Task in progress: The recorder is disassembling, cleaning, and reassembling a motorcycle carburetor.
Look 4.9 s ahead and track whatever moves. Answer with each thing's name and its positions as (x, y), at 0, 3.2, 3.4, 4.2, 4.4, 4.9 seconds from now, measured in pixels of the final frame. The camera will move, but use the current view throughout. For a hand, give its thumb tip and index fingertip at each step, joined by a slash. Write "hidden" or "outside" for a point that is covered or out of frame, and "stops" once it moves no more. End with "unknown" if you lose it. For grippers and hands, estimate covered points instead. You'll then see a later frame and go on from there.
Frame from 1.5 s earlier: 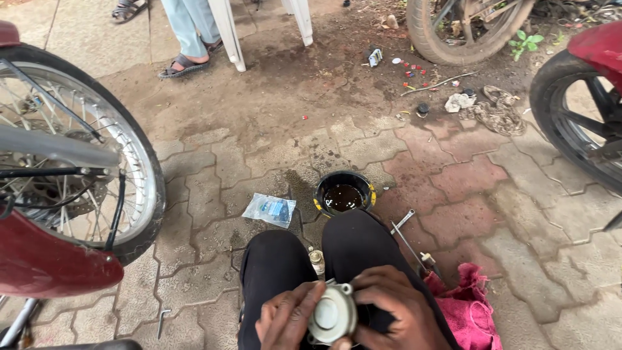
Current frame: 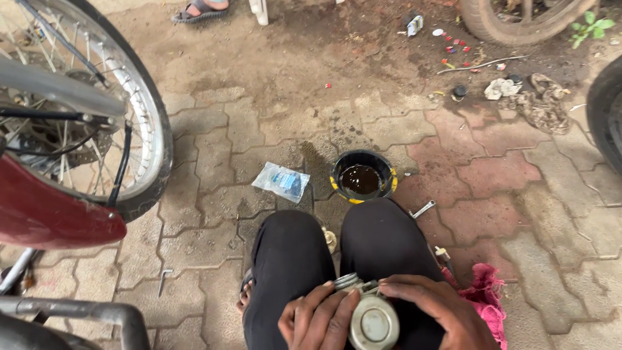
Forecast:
silver metal carburetor: (370, 319) hidden hidden (351, 302) stops
small metal screw: hidden hidden (381, 218) (373, 251) (371, 258) (366, 277)
right hand: (396, 347)/(388, 288) (364, 109)/(362, 105) (390, 211)/(380, 203) (374, 295)/(365, 284) (363, 294)/(356, 279) (396, 281)/(382, 270)

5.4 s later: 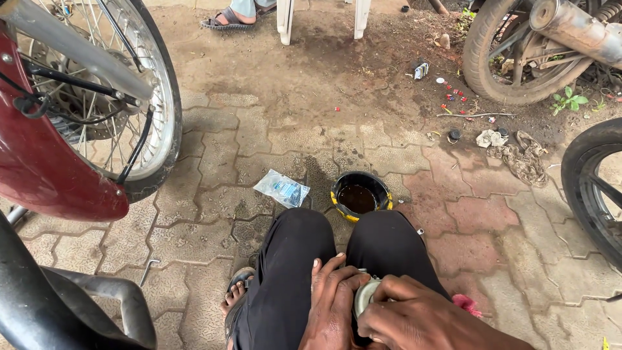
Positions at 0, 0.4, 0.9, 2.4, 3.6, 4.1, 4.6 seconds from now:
silver metal carburetor: (367, 298) (373, 304) (368, 313) (383, 309) (383, 304) stops
orange-handled screwdriver: hidden hidden (432, 302) outside (504, 254) (508, 257) (495, 257)
pink cloth rag: (466, 306) (466, 306) (466, 346) hidden hidden hidden hidden
left hand: (388, 321)/(362, 276) (365, 307)/(357, 278) (361, 295)/(352, 287) (390, 300)/(366, 281) (406, 321)/(368, 276) (406, 321)/(368, 276) (400, 322)/(365, 274)
right hand: (373, 346)/(375, 330) (389, 334)/(378, 319) (448, 349)/(451, 342) (607, 280)/(568, 249) (435, 276)/(450, 258) (450, 277)/(460, 260) (455, 277)/(441, 261)

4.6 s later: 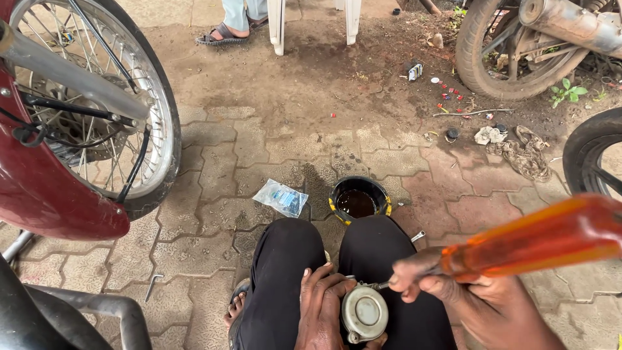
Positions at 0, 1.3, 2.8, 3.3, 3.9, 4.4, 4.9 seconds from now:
silver metal carburetor: (364, 312) (368, 307) (369, 298) (367, 300) stops
orange-handled screwdriver: (466, 262) (498, 288) (369, 320) outside (500, 251) (442, 242) (423, 190)
small metal screw: (354, 337) (358, 331) hidden hidden (356, 323) stops
left hand: (382, 331)/(348, 284) (384, 335)/(351, 278) (378, 323)/(349, 275) (377, 315)/(346, 273) (386, 323)/(350, 271) stops
right hand: (424, 284)/(410, 269) (441, 323)/(424, 312) (380, 337)/(387, 328) (376, 346)/(362, 327) (486, 285)/(447, 255) (431, 273)/(395, 261) (421, 221)/(390, 205)

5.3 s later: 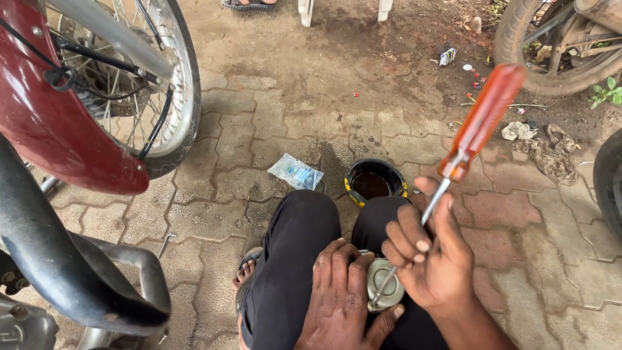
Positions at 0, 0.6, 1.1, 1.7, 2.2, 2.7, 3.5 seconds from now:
silver metal carburetor: (385, 283) (380, 276) (381, 276) (384, 279) (385, 279) (388, 278) (399, 221)
orange-handled screwdriver: (451, 172) (501, 292) (471, 243) (477, 238) (487, 246) (521, 251) (481, 199)
left hand: (403, 309)/(368, 253) (399, 305)/(367, 250) (399, 306)/(368, 251) (395, 313)/(372, 251) (398, 312)/(371, 251) (400, 310)/(372, 250) (375, 227)/(353, 164)
right hand: (451, 203)/(419, 183) (460, 301)/(424, 310) (409, 278)/(415, 258) (431, 281)/(412, 260) (432, 277)/(437, 266) (437, 279)/(438, 265) (404, 244)/(424, 203)

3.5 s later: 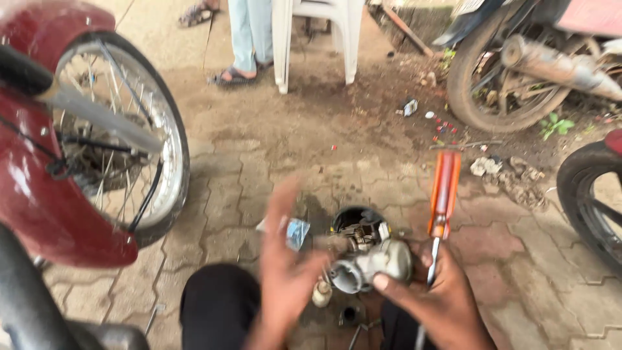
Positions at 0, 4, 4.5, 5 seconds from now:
silver metal carburetor: (371, 262) (333, 250) (331, 249) (310, 212)
orange-handled screwdriver: (437, 235) (344, 309) (341, 300) (397, 242)
left hand: (347, 271)/(323, 216) (331, 257)/(343, 250) (327, 255)/(340, 245) (304, 220)/(316, 213)

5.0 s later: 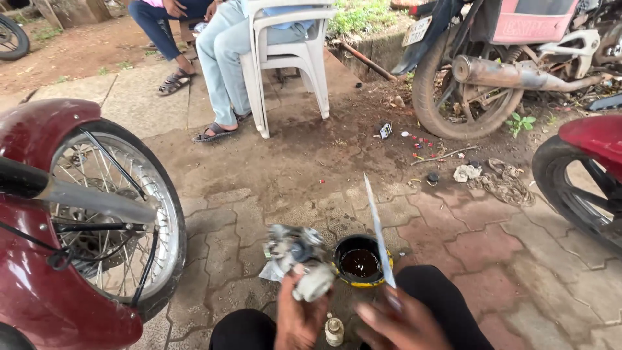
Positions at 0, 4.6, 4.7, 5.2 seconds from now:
silver metal carburetor: (299, 261) (254, 254) (254, 262) (259, 258)
left hand: (295, 270)/(306, 260) (262, 258)/(266, 258) (263, 267)/(267, 265) (267, 259)/(266, 256)

